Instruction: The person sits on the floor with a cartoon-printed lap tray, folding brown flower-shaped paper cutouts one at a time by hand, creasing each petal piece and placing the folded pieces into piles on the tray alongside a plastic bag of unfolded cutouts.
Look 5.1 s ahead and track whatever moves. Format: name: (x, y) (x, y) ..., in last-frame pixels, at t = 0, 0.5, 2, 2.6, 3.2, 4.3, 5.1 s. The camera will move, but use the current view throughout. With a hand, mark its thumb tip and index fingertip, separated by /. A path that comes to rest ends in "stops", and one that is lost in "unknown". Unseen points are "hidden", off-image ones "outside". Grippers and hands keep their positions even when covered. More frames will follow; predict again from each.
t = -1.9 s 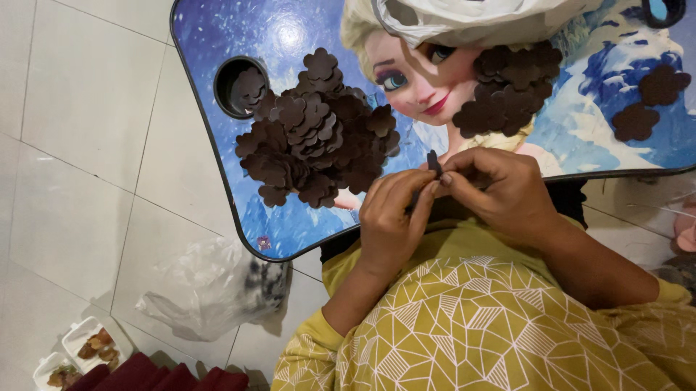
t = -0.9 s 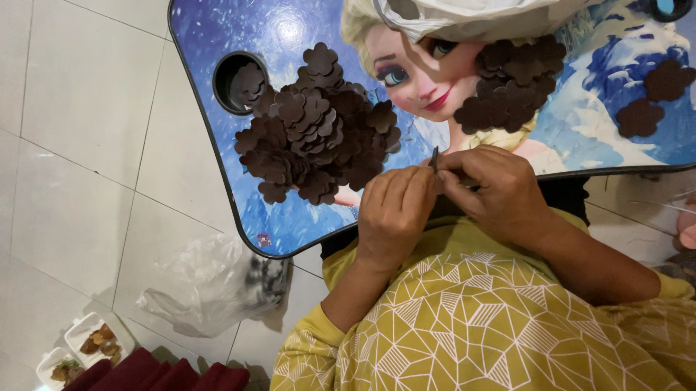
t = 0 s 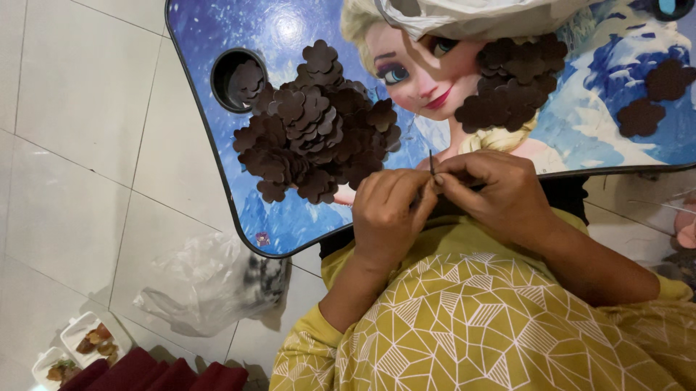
brown flower-shaped paper cutout: (432, 165) (431, 165) (432, 178) (430, 169) (407, 162) hidden hidden
brown flower-shaped paper cutout: hidden hidden hidden hidden hidden (503, 107) (483, 116)
left hand: (429, 183)/(423, 179) (435, 182)/(427, 180) (423, 186)/(420, 181) (423, 179)/(421, 173) (385, 167)/(383, 165) (277, 166)/(266, 163) (404, 119)/(401, 96)
right hand: (443, 179)/(444, 168) (444, 177)/(449, 167) (441, 180)/(441, 177) (447, 168)/(436, 162) (483, 145)/(481, 145) (499, 120)/(505, 99) (482, 120)/(497, 117)

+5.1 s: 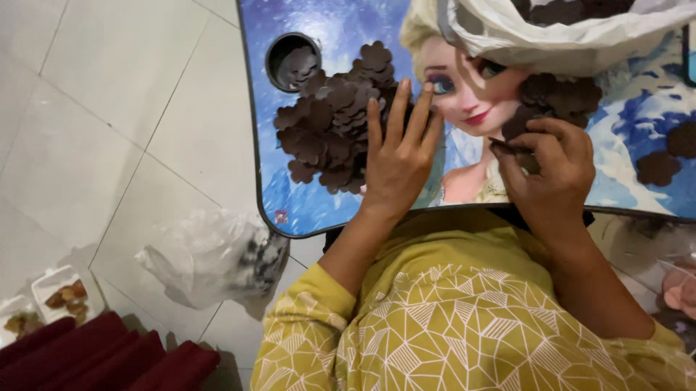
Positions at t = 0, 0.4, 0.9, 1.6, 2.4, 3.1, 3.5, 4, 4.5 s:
brown flower-shaped paper cutout: (505, 147) (516, 144) (477, 148) (439, 144) (472, 143) (469, 136) (471, 135) (471, 139) (477, 143)
left hand: (431, 134)/(433, 112) (486, 148)/(485, 108) (461, 162)/(467, 146) (427, 151)/(428, 138) (458, 156)/(462, 135) (457, 153)/(457, 140) (465, 159)/(463, 150) (462, 159)/(458, 152) (472, 167)/(470, 156)
right hand: (502, 150)/(519, 149) (515, 149)/(524, 141) (483, 159)/(490, 144) (446, 175)/(454, 166) (493, 162)/(495, 147) (477, 152)/(481, 136) (483, 154)/(486, 140) (480, 160)/(481, 145) (486, 164)/(490, 155)

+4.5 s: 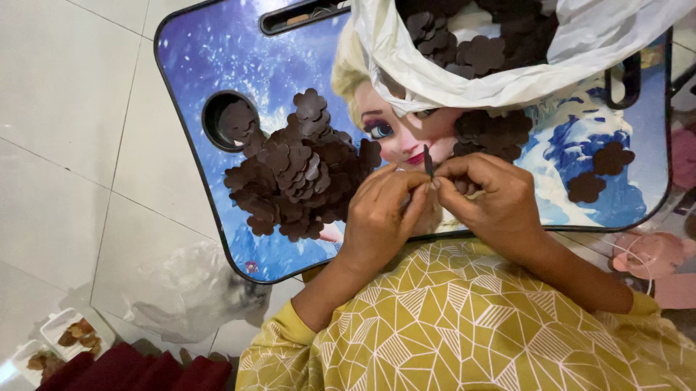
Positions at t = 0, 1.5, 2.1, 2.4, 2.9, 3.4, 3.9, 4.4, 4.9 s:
brown flower-shaped paper cutout: (428, 163) (437, 179) (423, 190) (291, 174) hidden hidden hidden hidden hidden
brown flower-shaped paper cutout: hidden hidden hidden hidden hidden (426, 192) (428, 186) (437, 169) (433, 171)
left hand: (426, 189)/(422, 180) (421, 187)/(415, 184) (412, 197)/(401, 180) (291, 183)/(282, 180) (310, 186)/(294, 176) (428, 190)/(430, 174) (433, 194)/(425, 164) (429, 193)/(424, 183) (431, 197)/(426, 189)
right hand: (440, 181)/(443, 171) (454, 178)/(456, 170) (430, 203)/(442, 182) (487, 153)/(501, 143) (500, 148)/(506, 144) (453, 200)/(445, 192) (449, 200)/(449, 197) (442, 192)/(448, 181) (445, 190)/(449, 181)

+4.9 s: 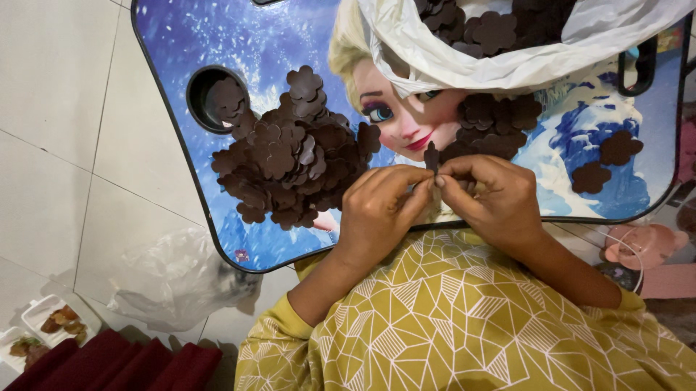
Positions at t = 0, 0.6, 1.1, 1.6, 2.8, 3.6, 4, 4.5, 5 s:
brown flower-shaped paper cutout: (432, 159) (438, 170) (428, 161) (438, 172) hidden hidden hidden hidden hidden
brown flower-shaped paper cutout: hidden hidden hidden hidden (458, 159) (457, 162) (448, 175) (438, 168) (438, 155)
left hand: (430, 185)/(424, 178) (429, 189)/(425, 180) (431, 186)/(424, 180) (430, 192)/(424, 176) (360, 162)/(357, 152) (405, 185)/(402, 161) (430, 184)/(431, 167) (417, 174)/(420, 162) (426, 183)/(425, 165)
right hand: (443, 179)/(448, 170) (444, 184)/(448, 181) (442, 179)/(445, 170) (446, 189)/(445, 183) (481, 165)/(480, 156) (459, 168)/(456, 153) (459, 177)/(466, 167) (491, 166)/(485, 161) (446, 174)/(448, 163)

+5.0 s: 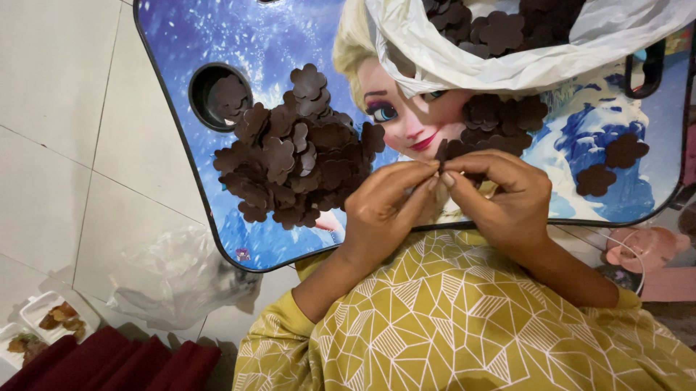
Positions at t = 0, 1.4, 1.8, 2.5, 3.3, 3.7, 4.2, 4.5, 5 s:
brown flower-shaped paper cutout: (442, 155) (438, 182) (435, 185) (435, 165) (439, 170) (436, 166) (438, 176) (411, 160) (426, 171)
left hand: (429, 183)/(429, 166) (427, 189)/(430, 173) (427, 188)/(430, 173) (430, 186)/(425, 170) (430, 188)/(424, 176) (429, 186)/(421, 175) (434, 187)/(432, 170) (393, 161)/(394, 156) (403, 165)/(415, 158)
right hand: (449, 175)/(452, 164) (451, 193)/(450, 183) (449, 196)/(448, 183) (451, 178)/(457, 172) (444, 183)/(450, 177) (447, 184)/(449, 174) (448, 181)/(453, 177) (489, 165)/(488, 160) (451, 179)/(449, 174)

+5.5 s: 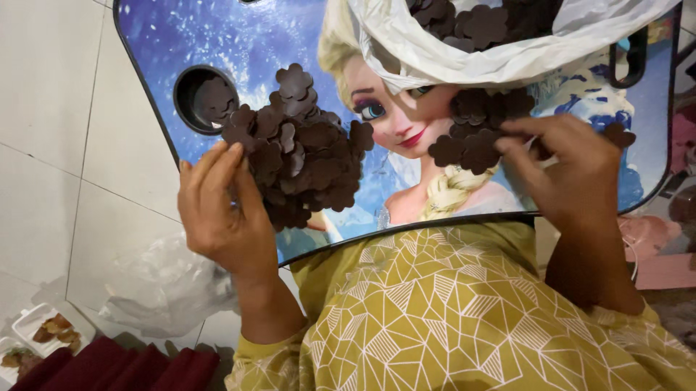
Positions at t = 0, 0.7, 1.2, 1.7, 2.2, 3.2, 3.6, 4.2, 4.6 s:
brown flower-shaped paper cutout: hidden (440, 165) (421, 173) (422, 174) (423, 174) (435, 165) (434, 175) (432, 173) (432, 161)
left hand: (244, 161)/(237, 149) (429, 186)/(422, 155) (412, 174)/(410, 163) (415, 175)/(417, 163) (415, 176)/(417, 165) (424, 188)/(425, 172) (425, 182)/(426, 175) (422, 179)/(422, 168) (415, 167)/(415, 159)
right hand: (503, 141)/(511, 127) (453, 172)/(459, 159) (446, 190)/(441, 179) (445, 188)/(440, 181) (445, 186)/(444, 180) (440, 179)/(447, 170) (446, 180)/(444, 174) (442, 177)/(439, 171) (453, 166)/(452, 162)

